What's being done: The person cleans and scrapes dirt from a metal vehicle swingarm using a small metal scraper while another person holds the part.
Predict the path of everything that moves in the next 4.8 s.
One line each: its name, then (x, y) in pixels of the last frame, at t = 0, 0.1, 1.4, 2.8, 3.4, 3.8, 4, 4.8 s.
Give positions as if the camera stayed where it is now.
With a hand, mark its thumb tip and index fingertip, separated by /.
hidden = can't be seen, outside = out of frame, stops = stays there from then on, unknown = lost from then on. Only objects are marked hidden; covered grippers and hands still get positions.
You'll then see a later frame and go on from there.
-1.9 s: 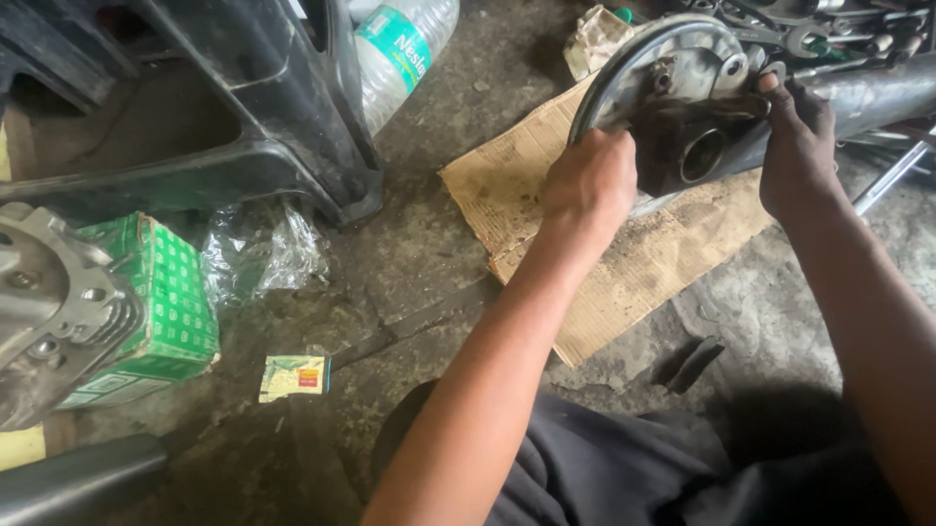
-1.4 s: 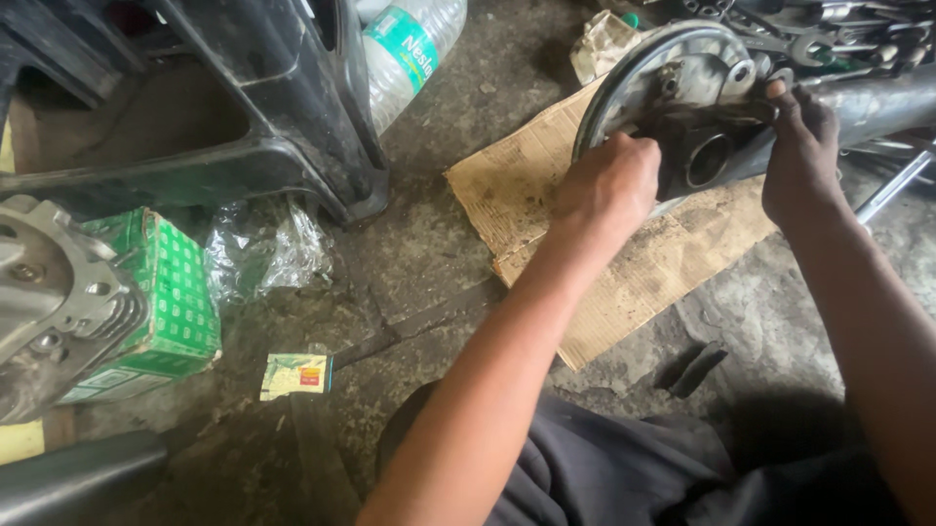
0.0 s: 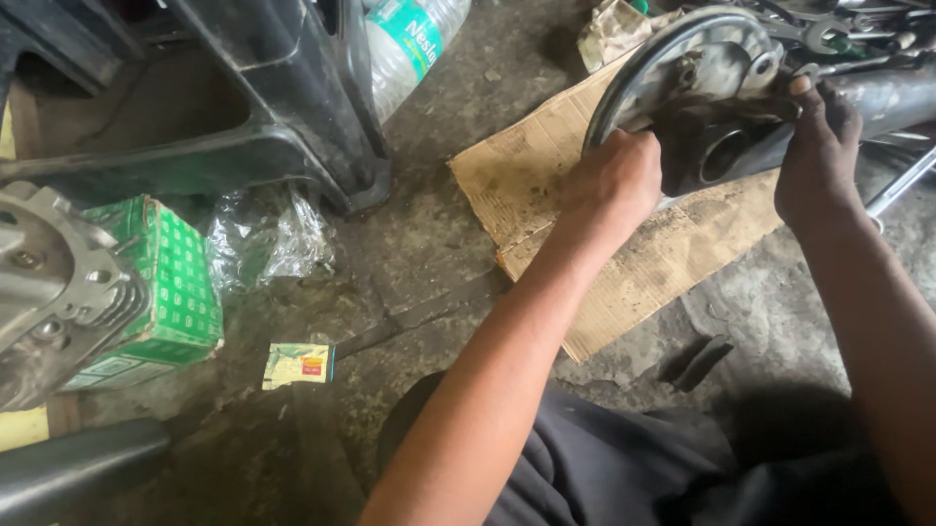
left hand: (644, 156)/(640, 168) (650, 170)/(648, 185) (661, 181)/(661, 198) (631, 136)/(622, 168) (635, 131)/(625, 170) (636, 143)/(627, 167) (639, 142)/(639, 187) (652, 165)/(644, 195)
right hand: (812, 88)/(820, 82) (809, 89)/(793, 83) (810, 85)/(812, 78) (817, 88)/(823, 78) (801, 95)/(814, 88) (804, 98)/(813, 90) (808, 102)/(801, 92) (806, 97)/(793, 86)

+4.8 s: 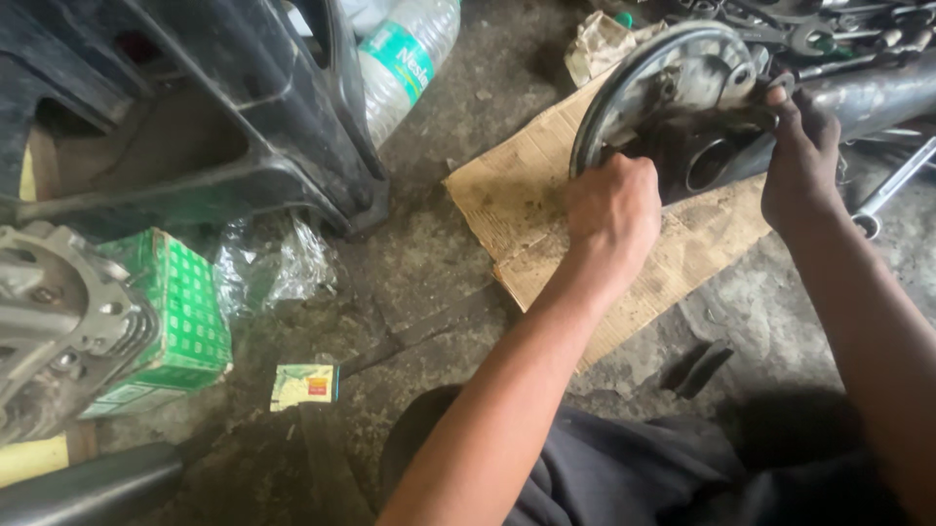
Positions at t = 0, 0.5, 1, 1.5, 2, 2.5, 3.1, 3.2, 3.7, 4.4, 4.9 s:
flat metal scraper blade: hidden hidden hidden hidden hidden hidden (637, 163) (632, 159) (655, 152) (659, 161) (666, 155)
left hand: (632, 175)/(627, 204) (628, 188)/(621, 202) (619, 172)/(605, 193) (612, 174)/(608, 187) (646, 178)/(636, 215) (642, 187)/(627, 216) (628, 167)/(598, 177) (640, 153)/(606, 183) (663, 154)/(658, 189) (657, 167)/(648, 199) (669, 157)/(654, 191)
right hand: (780, 102)/(770, 91) (787, 94)/(786, 84) (792, 88)/(792, 79) (797, 97)/(788, 86) (800, 97)/(790, 89) (795, 104)/(795, 90) (782, 101)/(791, 91) (787, 97)/(803, 95) (783, 96)/(778, 83) (792, 107)/(805, 101) (792, 117)/(801, 107)

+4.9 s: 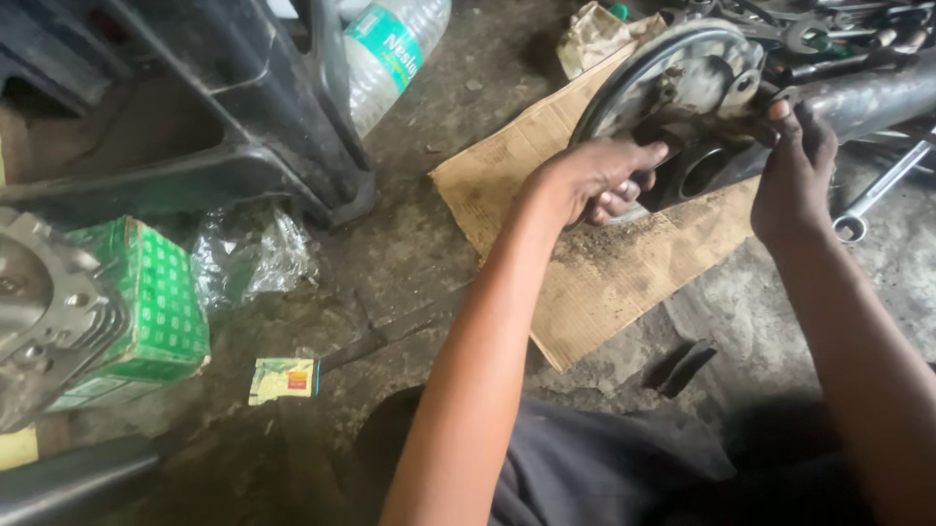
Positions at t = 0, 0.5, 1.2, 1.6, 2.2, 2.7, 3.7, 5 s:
left hand: (664, 153)/(648, 187) (670, 149)/(662, 183) (656, 154)/(637, 195) (655, 155)/(641, 196) (640, 157)/(624, 192) (652, 150)/(622, 167) (667, 158)/(660, 190) (654, 160)/(650, 149)
right hand: (788, 114)/(797, 104) (775, 110)/(761, 106) (781, 109)/(762, 95) (777, 110)/(758, 97) (779, 110)/(755, 94) (779, 105)/(762, 91) (788, 113)/(804, 102) (774, 119)/(760, 112)

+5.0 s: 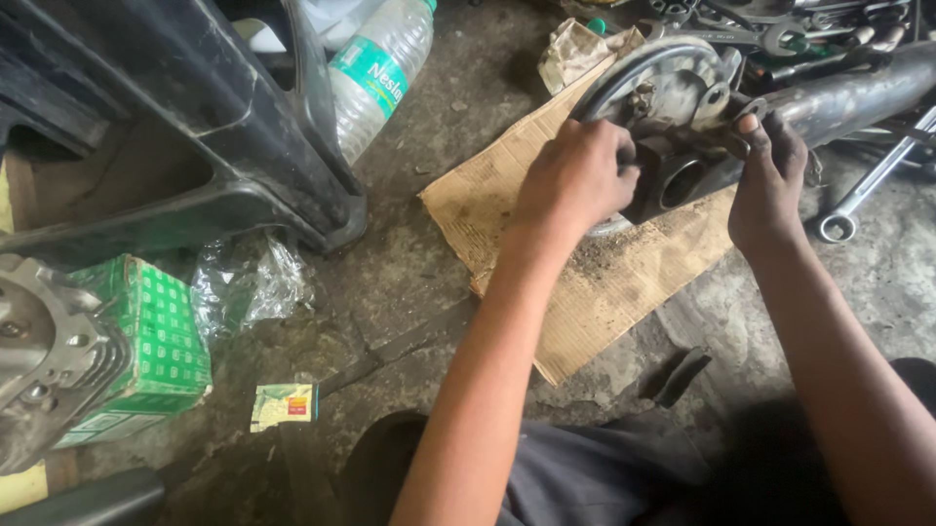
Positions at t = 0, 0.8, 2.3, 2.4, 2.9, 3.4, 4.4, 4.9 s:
flat metal scraper blade: hidden (646, 124) (631, 163) (628, 161) (621, 160) (636, 186) stops
left hand: (632, 171)/(628, 159) (635, 171)/(640, 125) (621, 181)/(607, 177) (622, 181)/(605, 180) (617, 170)/(595, 162) (634, 206)/(610, 189) (640, 233)/(624, 219) (644, 230)/(620, 215)

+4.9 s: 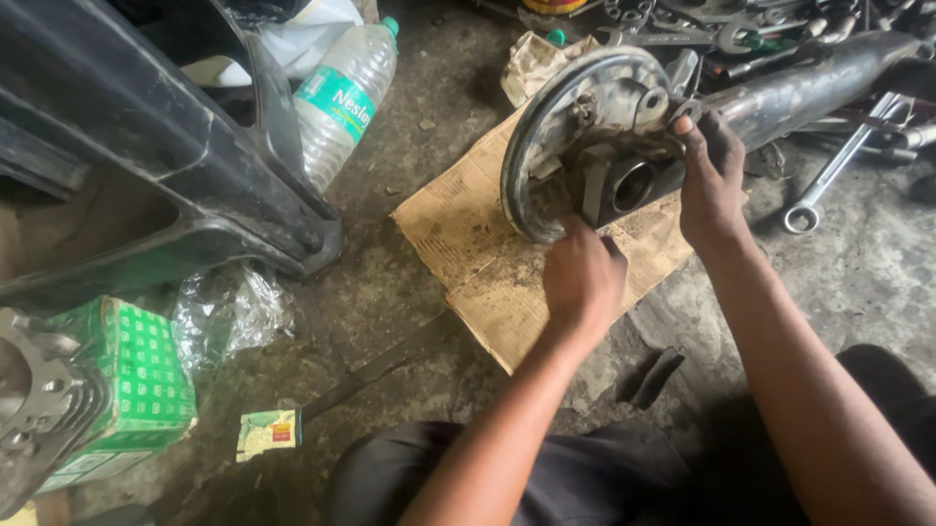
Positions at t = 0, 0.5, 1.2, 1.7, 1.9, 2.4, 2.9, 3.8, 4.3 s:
flat metal scraper blade: (592, 197) (588, 175) (583, 177) hidden hidden hidden hidden (609, 183) (601, 185)
left hand: (599, 238)/(576, 225) (581, 186)/(571, 241) (577, 187)/(566, 213) (593, 179)/(559, 163) (576, 187)/(555, 198) (593, 173)/(578, 187) (592, 170)/(581, 179) (569, 206)/(586, 178) (556, 208)/(572, 192)
right hand: (685, 125)/(671, 116) (685, 123)/(679, 136) (683, 123)/(685, 143) (686, 116)/(677, 117) (686, 117)/(683, 121) (688, 120)/(676, 112) (684, 112)/(681, 136) (685, 115)/(675, 100) (685, 118)/(672, 105)

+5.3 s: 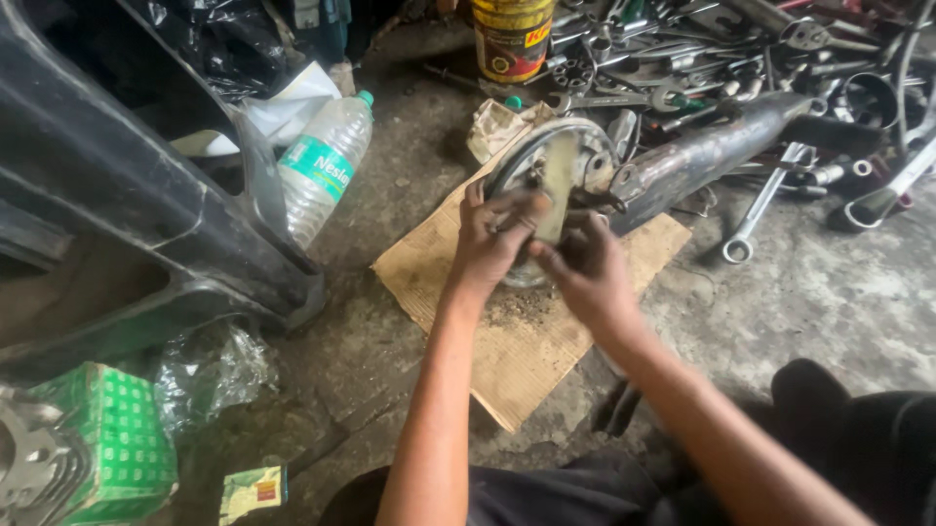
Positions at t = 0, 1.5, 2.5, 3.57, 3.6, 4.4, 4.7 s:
flat metal scraper blade: (554, 190) (643, 215) (675, 209) stops
left hand: (539, 208)/(537, 198) (489, 206)/(475, 172) (499, 217)/(482, 185) stops
right hand: (540, 251)/(549, 224) (639, 213)/(643, 210) (633, 210)/(625, 214) (627, 209)/(600, 218) (628, 209)/(600, 220) (625, 211)/(595, 224) (620, 213)/(592, 224)

